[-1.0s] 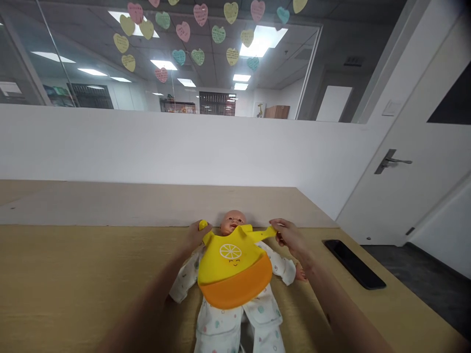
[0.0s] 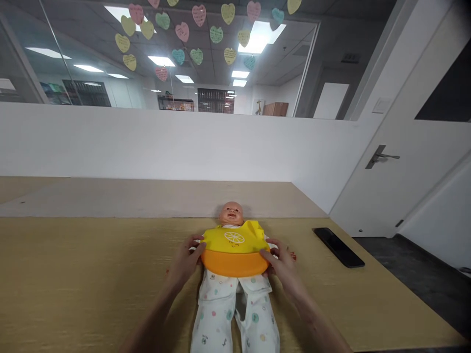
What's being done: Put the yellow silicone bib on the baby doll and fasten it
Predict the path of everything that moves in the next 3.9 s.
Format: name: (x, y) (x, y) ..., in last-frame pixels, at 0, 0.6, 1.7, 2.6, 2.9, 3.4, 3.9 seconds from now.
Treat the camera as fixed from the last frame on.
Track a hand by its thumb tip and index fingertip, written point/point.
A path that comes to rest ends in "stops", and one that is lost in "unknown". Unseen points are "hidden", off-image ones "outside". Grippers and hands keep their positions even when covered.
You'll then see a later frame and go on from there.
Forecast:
left hand: (205, 242)/(203, 241) (222, 225)/(224, 228) (217, 226)/(214, 228) (211, 222)/(212, 223) (215, 246)/(217, 240) (222, 264)/(224, 259) (223, 267)/(228, 265)
right hand: (262, 249)/(265, 243) (251, 231)/(248, 231) (249, 225)/(249, 226) (252, 219)/(252, 222) (245, 235)/(243, 234) (241, 261)/(237, 257) (246, 262)/(238, 264)

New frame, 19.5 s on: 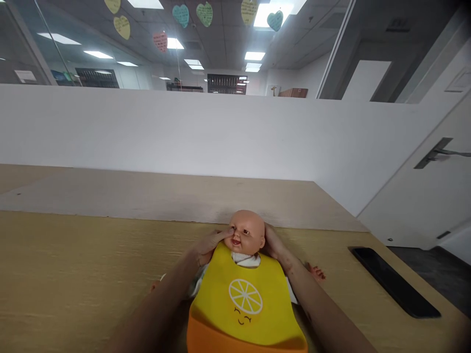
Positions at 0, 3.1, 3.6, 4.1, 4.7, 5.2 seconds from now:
yellow silicone bib with orange pocket: (244, 307) (243, 300) (244, 299) (245, 299) outside hidden
baby doll in white pajamas: (244, 292) (241, 291) (242, 290) (243, 290) outside hidden
right hand: (254, 221)/(245, 223) (261, 240)/(263, 244) (258, 226)/(255, 241) (257, 222)/(252, 238) (312, 300)/(288, 264) unknown

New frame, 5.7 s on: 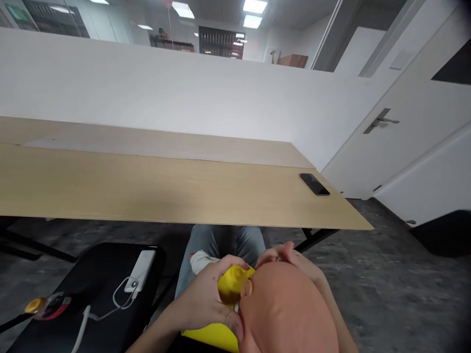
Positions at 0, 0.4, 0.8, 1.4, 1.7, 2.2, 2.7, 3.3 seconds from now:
yellow silicone bib with orange pocket: (221, 319) (217, 325) (219, 327) (220, 322) (220, 321) (219, 323) (215, 327) (211, 332)
baby doll in white pajamas: (265, 309) (258, 324) (260, 321) (258, 319) (258, 318) (256, 319) (255, 317) (252, 312)
left hand: (248, 341)/(248, 272) (236, 286)/(245, 281) (244, 277)/(247, 259) (243, 277)/(243, 252) (240, 276)/(241, 247) (237, 277)/(239, 245) (237, 288)/(247, 274) (223, 304)/(231, 302)
right hand: (287, 241)/(263, 268) (243, 266)/(253, 271) (235, 283)/(250, 279) (244, 255)/(246, 273) (245, 253)/(248, 269) (247, 248)/(249, 264) (253, 244)/(255, 257) (284, 309)/(264, 292)

